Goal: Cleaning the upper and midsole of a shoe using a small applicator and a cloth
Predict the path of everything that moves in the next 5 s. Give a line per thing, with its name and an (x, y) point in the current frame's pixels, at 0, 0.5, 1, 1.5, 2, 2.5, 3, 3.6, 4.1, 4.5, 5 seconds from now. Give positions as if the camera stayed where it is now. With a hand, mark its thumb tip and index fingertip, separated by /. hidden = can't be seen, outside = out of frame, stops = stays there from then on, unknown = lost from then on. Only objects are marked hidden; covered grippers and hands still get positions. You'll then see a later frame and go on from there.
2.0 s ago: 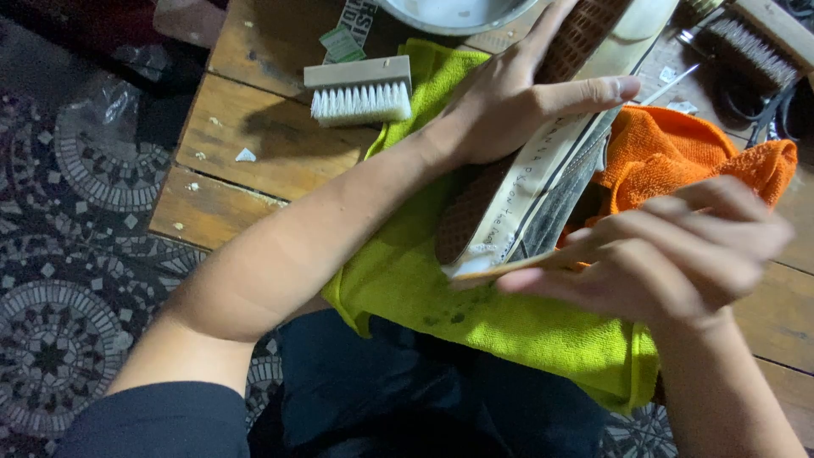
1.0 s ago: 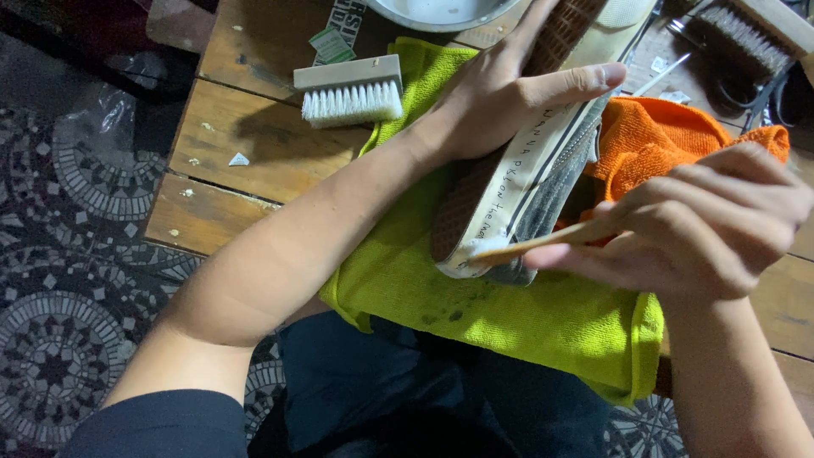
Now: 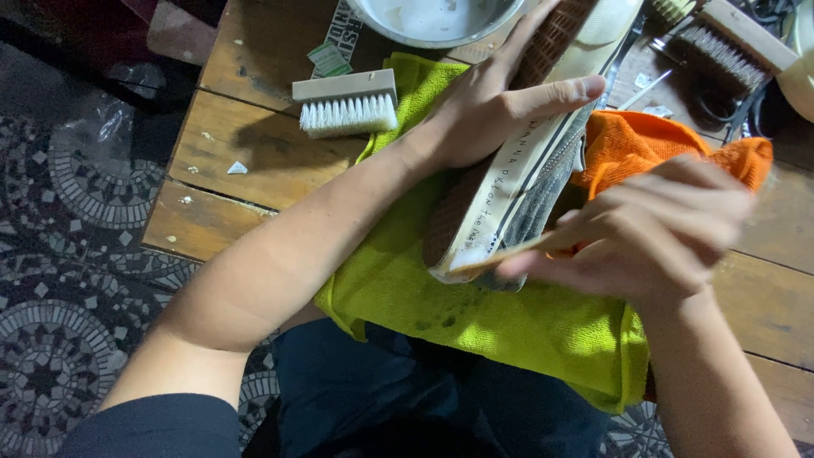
wooden toothbrush: (541, 242) (526, 255) (522, 256) (543, 244) (549, 246) (558, 237) (542, 251) (551, 242) (556, 236) (528, 263) (535, 261)
left hand: (594, 87)/(582, 5) (594, 88)/outside (593, 89)/outside (596, 87)/(585, 9) (592, 89)/(583, 38) (593, 87)/(584, 37) (594, 89)/(581, 37) (590, 90)/(576, 46) (593, 88)/(580, 40) (596, 84)/(586, 49) (596, 87)/(588, 4)
right hand: (496, 264)/(549, 247) (477, 272)/(552, 262) (472, 282)/(555, 263) (501, 278)/(564, 246) (501, 265)/(583, 241) (512, 252)/(593, 234) (493, 279)/(554, 256) (507, 261)/(574, 237) (507, 259)/(616, 226) (474, 293)/(570, 258) (481, 287)/(538, 267)

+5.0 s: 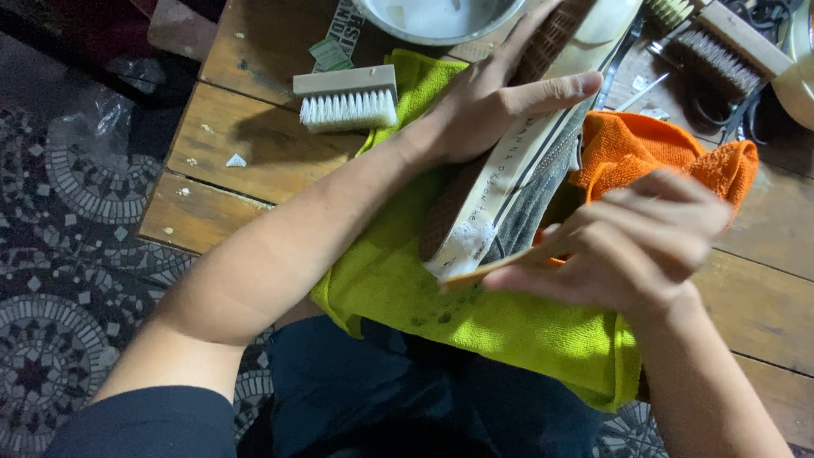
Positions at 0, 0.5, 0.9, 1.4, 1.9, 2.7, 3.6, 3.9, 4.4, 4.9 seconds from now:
wooden toothbrush: (529, 256) (537, 244) (552, 237) (540, 247) (515, 262) (527, 262) (532, 255) (523, 253) (541, 247) (543, 247)
left hand: (592, 83)/(586, 3) (596, 77)/outside (590, 82)/(587, 16) (589, 82)/(590, 20) (587, 83)/(589, 16) (587, 85)/(586, 6) (589, 81)/(585, 4) (583, 82)/(583, 2) (589, 79)/(583, 1) (589, 76)/outside
right hand: (475, 280)/(533, 262) (493, 273)/(547, 249) (504, 264)/(560, 242) (493, 279)/(542, 248) (463, 294)/(541, 264) (476, 290)/(558, 254) (481, 278)/(546, 255) (468, 285)/(552, 248) (493, 272)/(567, 236) (496, 268)/(575, 236)

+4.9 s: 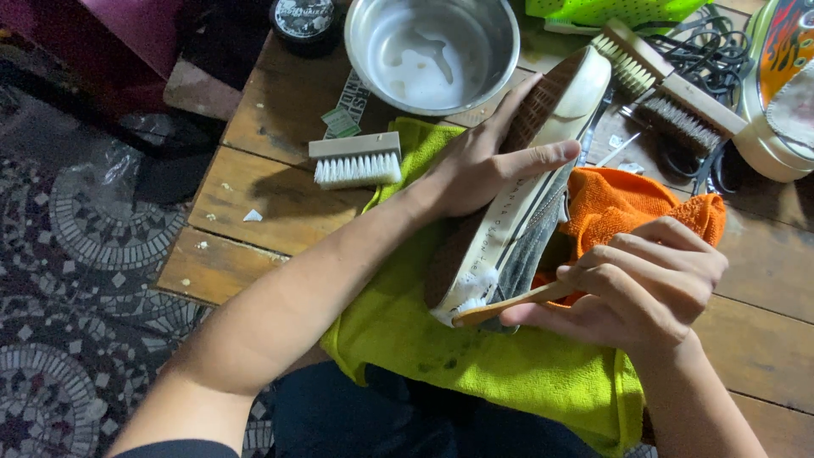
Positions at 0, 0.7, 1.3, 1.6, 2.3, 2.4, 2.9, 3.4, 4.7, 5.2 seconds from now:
wooden toothbrush: (539, 295) (537, 288) (528, 282) (526, 285) (537, 277) (523, 299) (542, 292) (565, 261) (629, 183) (629, 183)
orange microfiber cloth: (633, 211) (633, 211) (633, 211) (633, 211) (633, 211) (633, 211) (633, 211) (633, 211) (609, 251) (599, 259)
left hand: (569, 149)/(553, 78) (568, 154)/(553, 78) (568, 151)/(558, 84) (568, 155)/(551, 86) (569, 154)/(556, 118) (570, 155)/(555, 105) (569, 157)/(559, 112) (569, 151)/(566, 99) (569, 155)/(535, 102) (565, 156)/(547, 120)
right hand: (498, 315)/(567, 285) (489, 302)/(582, 286) (490, 303)/(547, 281) (487, 304)/(551, 285) (498, 294)/(571, 268) (475, 314)/(544, 302) (505, 314)/(569, 278) (523, 271)/(602, 246) (566, 313)/(542, 308) (473, 323)/(488, 324)

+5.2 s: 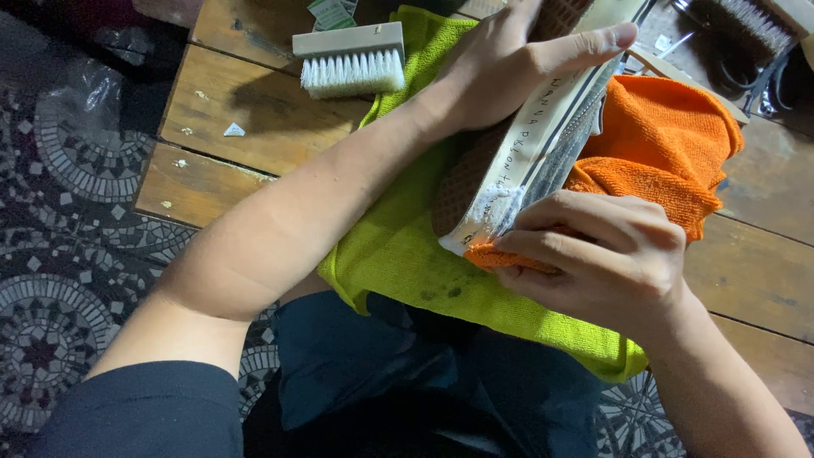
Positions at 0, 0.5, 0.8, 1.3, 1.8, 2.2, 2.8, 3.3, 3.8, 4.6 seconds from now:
orange microfiber cloth: (655, 163) (657, 157) (662, 150) (666, 151) (631, 168) (662, 150) (627, 162) (659, 125) (666, 156) (665, 155)
left hand: (618, 36)/(592, 1) (627, 37)/(593, 15) (624, 35)/outside (622, 35)/outside (625, 34)/(592, 6) (621, 36)/(594, 8) (625, 38)/(588, 11) (626, 41)/(591, 4) (629, 40)/(585, 9) (625, 31)/(578, 8)
right hand: (485, 247)/(502, 248) (485, 261)/(510, 239) (491, 229)/(517, 243) (490, 220)/(521, 232) (576, 160)/(590, 161) (498, 203)/(520, 226) (566, 144)/(594, 152) (549, 176)/(542, 162) (528, 206)/(481, 203) (564, 239)/(532, 233)

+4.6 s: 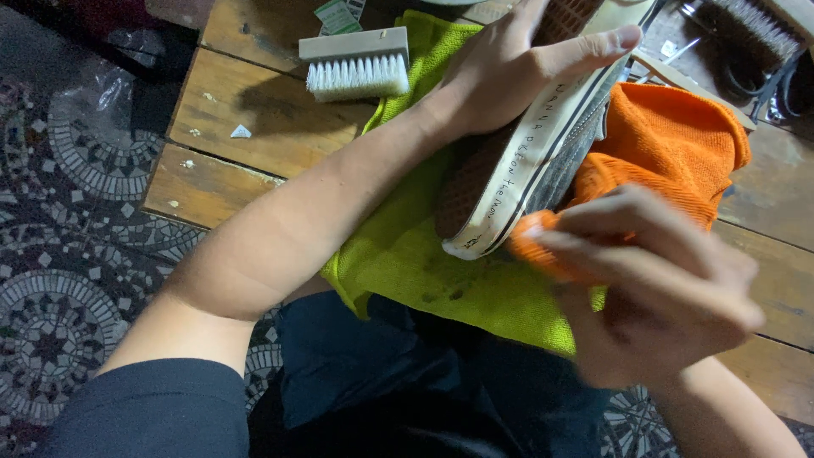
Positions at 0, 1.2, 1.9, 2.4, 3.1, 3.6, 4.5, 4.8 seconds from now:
orange microfiber cloth: (661, 163) (646, 189) (653, 168) (671, 156) (664, 158) (647, 193) (663, 172) (655, 176)
left hand: (625, 39)/(581, 15) (629, 42)/(594, 24) (619, 36)/outside (616, 35)/outside (625, 38)/(591, 4) (623, 44)/(588, 5) (616, 33)/outside (629, 40)/(586, 6)
right hand: (561, 245)/(530, 239) (444, 250)/(459, 273) (467, 256)/(471, 247) (507, 204)/(501, 185) (490, 195)/(498, 193) (450, 255)/(443, 235) (514, 227)/(514, 223) (482, 227)/(466, 222)

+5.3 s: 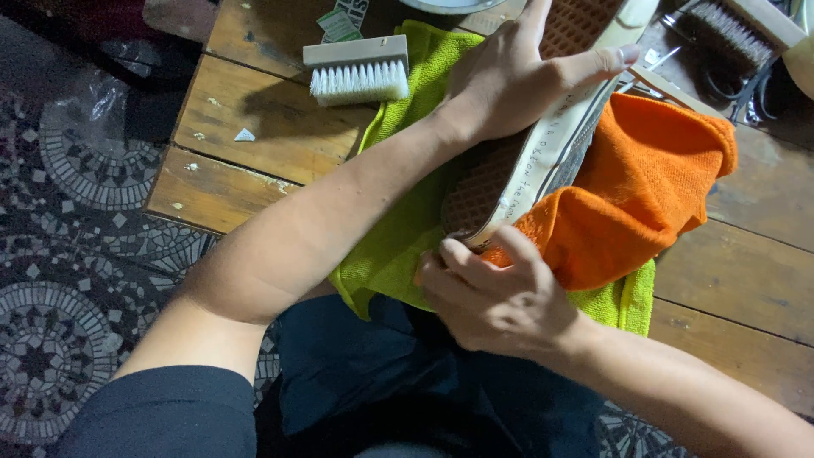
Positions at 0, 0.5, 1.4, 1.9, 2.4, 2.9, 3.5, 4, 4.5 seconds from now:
orange microfiber cloth: (636, 191) (632, 161) (658, 155) (596, 158) (628, 167) (634, 140) (662, 159) (645, 177) (637, 177)
left hand: (634, 54)/(577, 20) (620, 49)/(579, 6) (621, 44)/outside (626, 41)/(575, 6) (619, 42)/(576, 3) (621, 46)/(573, 26) (623, 46)/(577, 21) (627, 48)/(587, 12) (630, 47)/(577, 24)
right hand: (441, 283)/(431, 265) (564, 137)/(582, 141) (513, 274)/(479, 260) (614, 67)/(653, 74) (575, 121)/(595, 120) (546, 123)/(547, 132) (520, 202)/(488, 194) (442, 248)/(440, 226) (449, 251)/(435, 227)

